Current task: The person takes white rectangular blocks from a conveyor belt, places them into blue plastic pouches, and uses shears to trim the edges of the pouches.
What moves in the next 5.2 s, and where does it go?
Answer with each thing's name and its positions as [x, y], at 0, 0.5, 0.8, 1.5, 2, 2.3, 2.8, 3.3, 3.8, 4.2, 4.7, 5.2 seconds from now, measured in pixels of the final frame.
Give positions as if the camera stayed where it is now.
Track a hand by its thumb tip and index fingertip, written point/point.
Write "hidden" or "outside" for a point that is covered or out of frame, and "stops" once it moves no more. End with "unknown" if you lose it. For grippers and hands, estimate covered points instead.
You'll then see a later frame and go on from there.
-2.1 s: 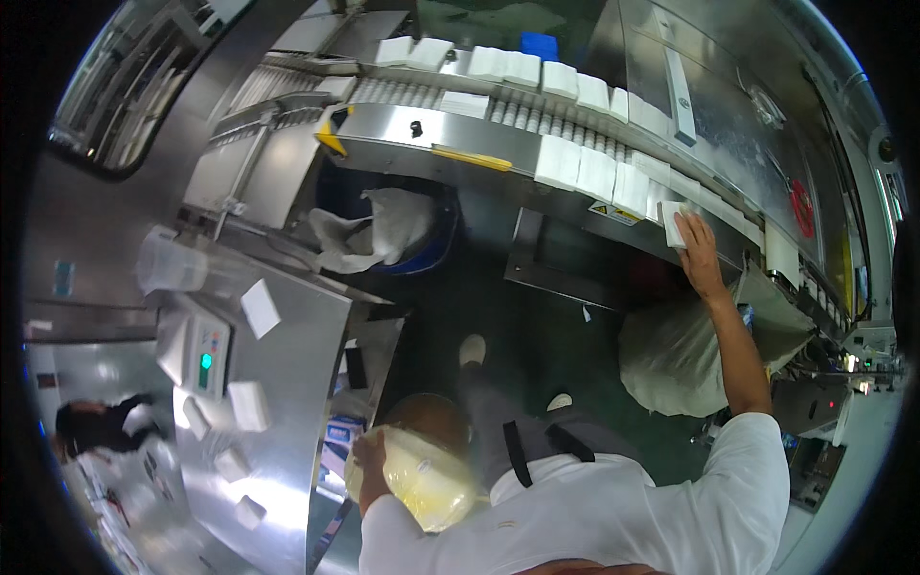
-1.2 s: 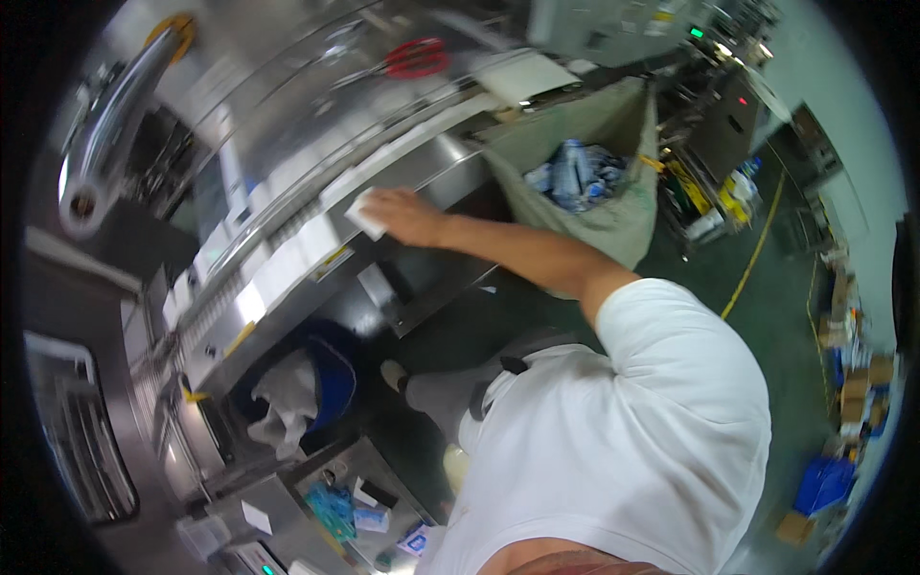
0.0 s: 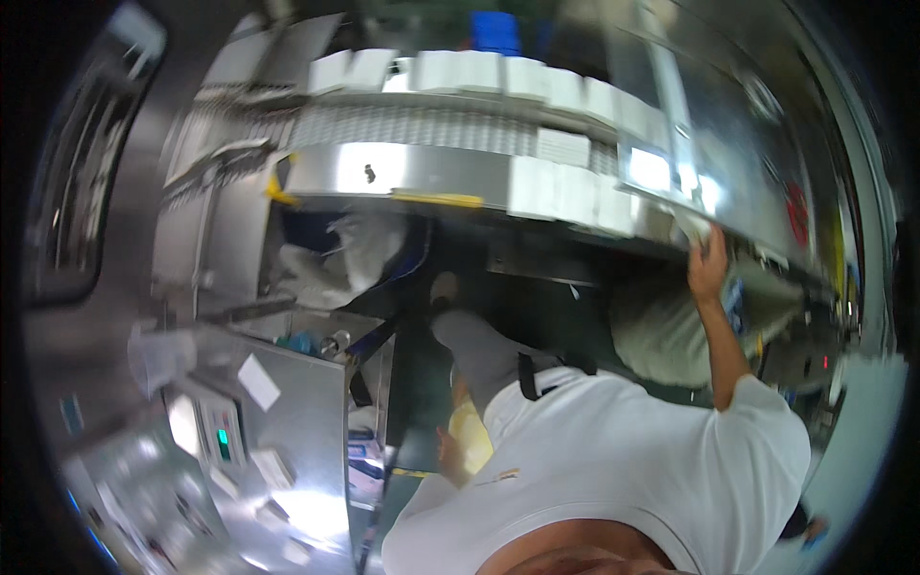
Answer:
white block of folded wipes: [693, 227] [691, 240] [661, 264] [693, 205] [667, 173] [629, 152] hidden hidden hidden hidden hidden hidden
white block of folded wipes: [615, 206] [615, 206] [615, 206] [615, 206] [615, 206] [615, 206] [615, 201] [629, 218] [593, 146] hidden hidden hidden
white block of folded wipes: [575, 196] [575, 196] [575, 196] [575, 196] [575, 196] [575, 196] [575, 196] [575, 196] [575, 196] [575, 196] [575, 199] [668, 207]
left hand: [459, 429]/[456, 432] [417, 374]/[415, 373] [462, 309]/[447, 299] [470, 277]/[437, 263] [462, 263]/[432, 252] [460, 259]/[433, 246] [466, 268]/[430, 249] [451, 255]/[442, 255] [444, 240]/[444, 244] [456, 261]/[448, 262] [466, 259]/[454, 256] [461, 270]/[430, 258]
right hand: [699, 246]/[707, 228] [699, 256]/[706, 244] [674, 277]/[677, 264] [714, 232]/[715, 219] [689, 184]/[695, 176] [660, 163]/[662, 151] [605, 219]/[634, 176] [652, 239]/[638, 206] [615, 150]/[612, 139] [565, 240]/[589, 179] [589, 227]/[577, 193] [681, 218]/[688, 206]

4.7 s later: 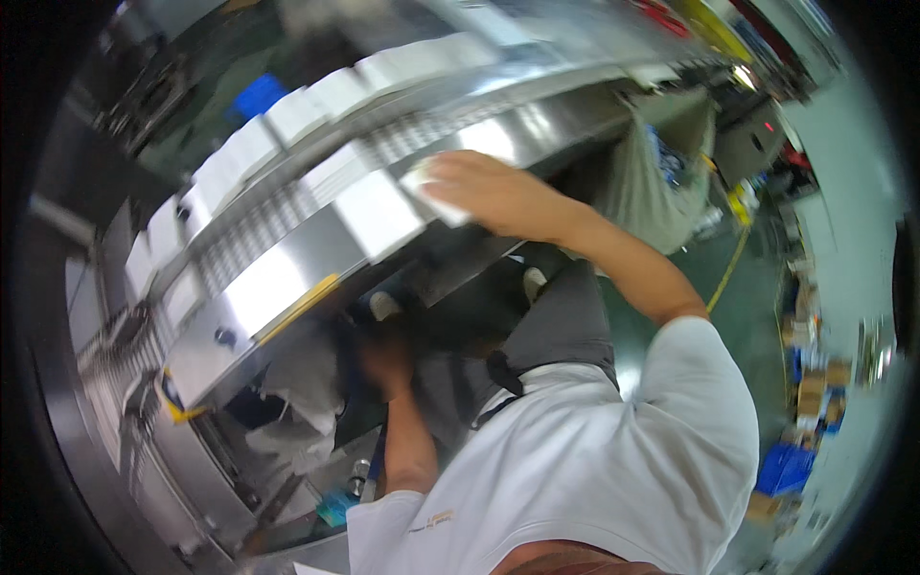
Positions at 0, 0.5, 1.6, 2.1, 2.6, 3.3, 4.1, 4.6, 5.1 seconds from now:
white block of folded wipes: [436, 191] [543, 118] hidden hidden hidden hidden hidden hidden hidden
white block of folded wipes with uneven edges: hidden hidden hidden hidden [526, 247] [447, 357] [464, 364] [451, 375] [447, 379]
left hand: [397, 326]/[385, 331] [401, 340]/[366, 351] [397, 333]/[358, 345] [398, 336]/[357, 345] [516, 304]/[493, 267] [435, 349]/[433, 332] [455, 356]/[453, 343] [444, 368]/[443, 361] [439, 374]/[437, 365]
right hand: [477, 207]/[433, 183] [562, 117]/[560, 101] [592, 77]/[584, 69] [598, 70]/[599, 60] [540, 253]/[532, 219] [414, 236]/[384, 207] [570, 167]/[566, 154] [590, 77]/[590, 65] [528, 56]/[529, 46]

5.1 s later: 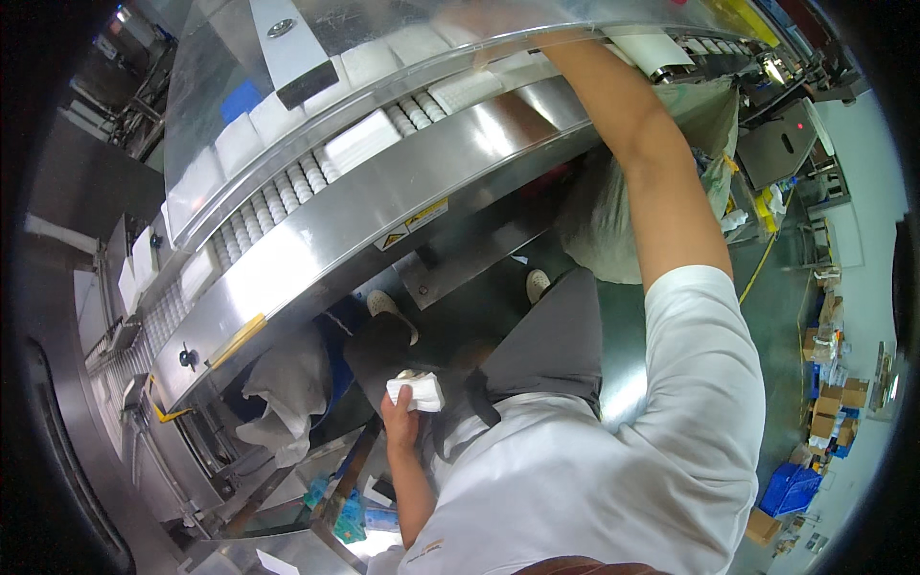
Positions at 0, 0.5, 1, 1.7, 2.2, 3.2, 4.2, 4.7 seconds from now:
white block of folded wipes with uneven edges: [415, 392] [416, 390] [412, 385] [416, 384] [417, 385] [426, 397] [429, 391] [505, 352]
white block of folded wipes: hidden hidden [361, 126] [551, 63] [489, 99] [571, 132] stops
left hand: [406, 387]/[408, 376] [405, 384]/[408, 372] [398, 383]/[400, 370] [405, 380]/[408, 368] [407, 380]/[410, 368] [415, 391]/[417, 379] [418, 385]/[420, 373] [500, 354]/[494, 319]
right hand: [505, 39]/[508, 27] [513, 49]/[515, 43] [369, 120]/[376, 116] [569, 52]/[558, 52] [523, 86]/[506, 84] [615, 134]/[613, 118] [563, 33]/[570, 25] [568, 365]/[555, 285]

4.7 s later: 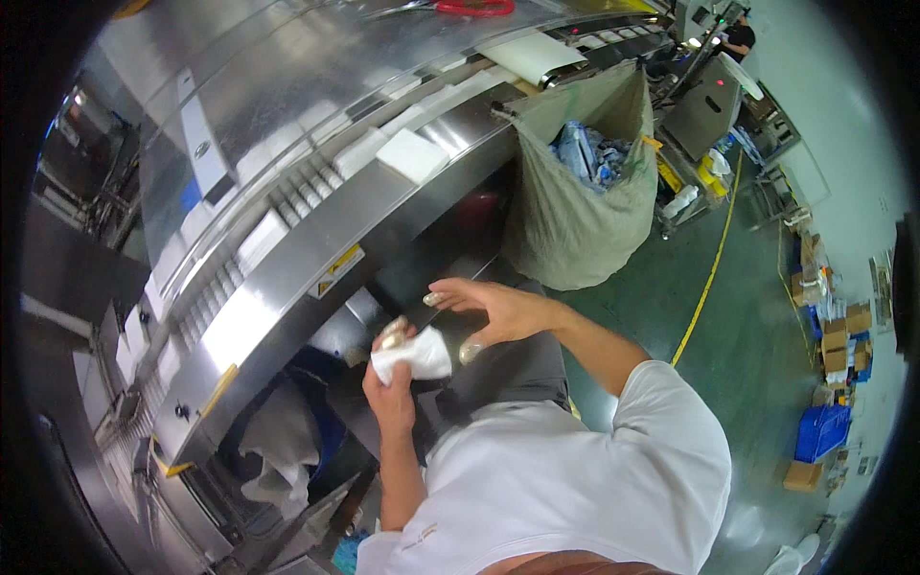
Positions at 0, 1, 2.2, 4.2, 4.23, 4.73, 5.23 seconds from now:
white block of folded wipes with uneven edges: [413, 358] [417, 378] [759, 193] [754, 317] [754, 307] [727, 229] [700, 228]
left hand: [405, 359]/[398, 333] [426, 400]/[414, 379] [765, 206]/[743, 179] [755, 343]/[733, 324] [755, 330]/[733, 311] [751, 240]/[703, 218] [704, 237]/[675, 203]
right hand: [465, 352]/[433, 287] [439, 390]/[407, 354] [771, 212]/[755, 157] [762, 272]/[752, 283] [760, 261]/[750, 272] [727, 193]/[715, 202] [708, 201]/[696, 193]

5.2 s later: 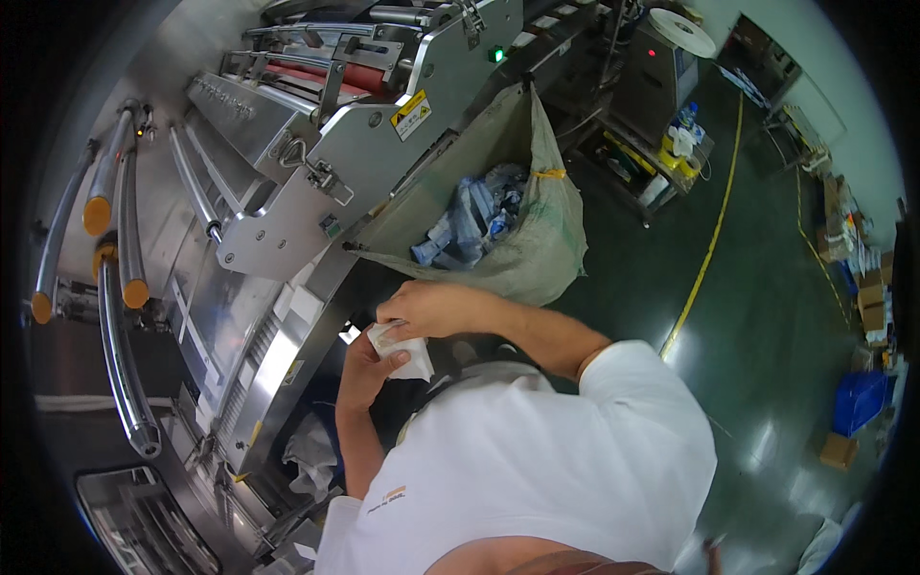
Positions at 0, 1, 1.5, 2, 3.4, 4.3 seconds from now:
white block of folded wipes with uneven edges: [401, 352] [337, 359] [340, 379] [344, 384] [361, 386] [363, 384]
left hand: [410, 356]/[401, 324] [304, 388]/[305, 365] [303, 421]/[301, 394] [308, 431]/[305, 404] [331, 431]/[313, 410] [341, 419]/[330, 403]
right hand: [396, 336]/[395, 325] [346, 395]/[340, 383] [336, 413]/[325, 414] [336, 419]/[324, 417] [322, 415]/[314, 399] [342, 404]/[339, 393]

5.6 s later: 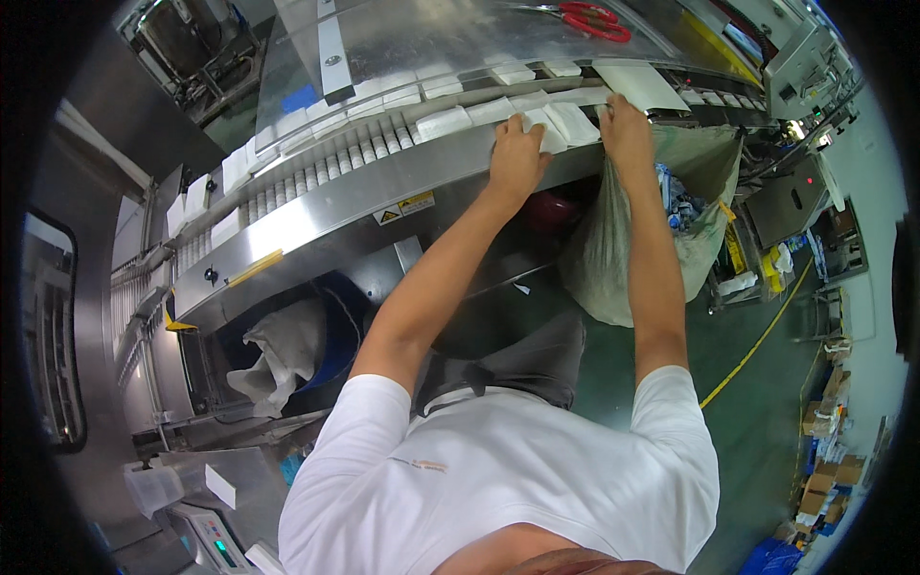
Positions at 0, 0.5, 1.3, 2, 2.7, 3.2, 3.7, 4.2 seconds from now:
thick white block of folded wipes: [263, 559] [263, 559] [263, 559] [263, 559] [265, 485] [278, 402] [361, 323] [360, 300]
left hand: [547, 160]/[542, 127] [472, 312]/[465, 289] [427, 360]/[414, 345] [263, 425]/[251, 426] [227, 513]/[210, 513] [276, 410]/[255, 398] [382, 341]/[346, 312] [352, 301]/[344, 293]
right hand: [597, 109]/[606, 106] [502, 75]/[509, 52] [454, 87]/[460, 77] [396, 194]/[380, 174] [379, 329]/[372, 318] [369, 390]/[339, 326] [407, 315]/[396, 296] [390, 320]/[389, 281]

